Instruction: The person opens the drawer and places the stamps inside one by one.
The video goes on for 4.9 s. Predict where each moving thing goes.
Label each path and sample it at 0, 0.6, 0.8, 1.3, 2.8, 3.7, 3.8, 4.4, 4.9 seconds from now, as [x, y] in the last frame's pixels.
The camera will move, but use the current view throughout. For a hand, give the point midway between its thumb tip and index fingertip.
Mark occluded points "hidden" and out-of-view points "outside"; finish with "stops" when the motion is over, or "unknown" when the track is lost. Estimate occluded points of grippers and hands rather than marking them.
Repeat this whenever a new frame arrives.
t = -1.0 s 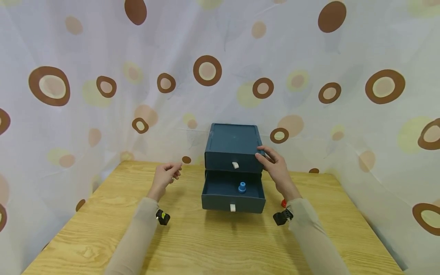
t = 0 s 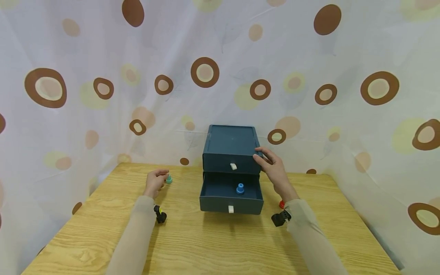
teal stamp: [169, 180] [170, 181] [172, 183] [172, 182] [180, 172] [183, 170] [183, 170] [189, 169] [198, 168]
left hand: [176, 171] [177, 175] [180, 176] [181, 175] [187, 167] [190, 165] [191, 165] [197, 163] [206, 162]

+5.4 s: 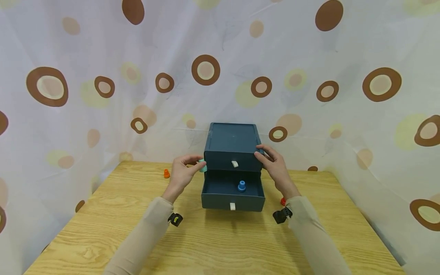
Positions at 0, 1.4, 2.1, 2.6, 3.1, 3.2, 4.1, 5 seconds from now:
teal stamp: [203, 166] [229, 184] stops
left hand: [211, 159] [236, 180] [238, 180] [234, 175] [226, 171] [224, 171] [200, 169] [175, 168]

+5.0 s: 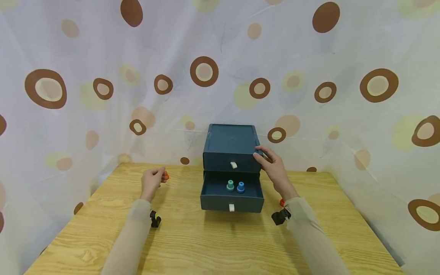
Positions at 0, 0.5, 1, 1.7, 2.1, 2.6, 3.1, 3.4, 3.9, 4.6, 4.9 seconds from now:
orange stamp: [166, 176] [166, 176] [166, 175] [168, 179] [170, 178] [173, 176] [176, 173] [178, 172] [182, 170] [191, 171] [196, 171]
left hand: [173, 169] [170, 169] [173, 170] [177, 174] [178, 172] [182, 169] [184, 165] [186, 164] [190, 163] [200, 165] [204, 166]

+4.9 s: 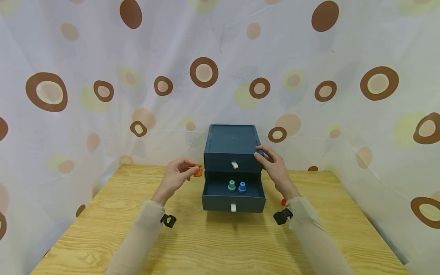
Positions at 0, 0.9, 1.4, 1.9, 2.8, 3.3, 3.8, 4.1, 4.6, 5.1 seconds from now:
orange stamp: [197, 172] [214, 180] [218, 183] stops
left hand: [205, 166] [223, 175] [226, 179] [227, 181] [224, 176] [225, 177] [225, 181] [227, 182] [230, 188] [236, 196]

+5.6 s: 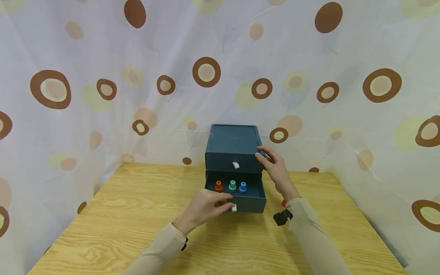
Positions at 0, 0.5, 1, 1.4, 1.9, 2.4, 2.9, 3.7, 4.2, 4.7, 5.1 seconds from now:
dark blue drawer with white pull tab: [234, 196] [234, 196] [234, 195] [234, 192] [234, 189] [234, 186] [234, 183] stops
left hand: [238, 201] [240, 205] [241, 208] [241, 203] [241, 198] [241, 192] [241, 187] [242, 183] [241, 182] [232, 178] [220, 170]
right hand: [261, 150] [260, 150] [261, 151] [261, 151] [261, 151] [261, 151] [261, 151] [261, 150] [260, 150] [264, 150] [267, 162]

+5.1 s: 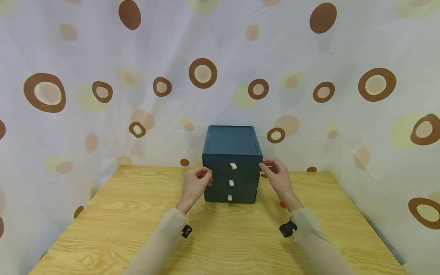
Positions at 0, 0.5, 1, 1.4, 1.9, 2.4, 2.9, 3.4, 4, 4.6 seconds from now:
dark blue drawer with white pull tab: [230, 197] [230, 197] [230, 197] [230, 197] [229, 196] [230, 196] [230, 199] [230, 202] [230, 206] [231, 208]
left hand: [218, 171] [207, 157] [212, 145] stops
right hand: [264, 162] [255, 180] [243, 194] [237, 195] [232, 197] [232, 199] [232, 205] [233, 210] [233, 218] [233, 222]

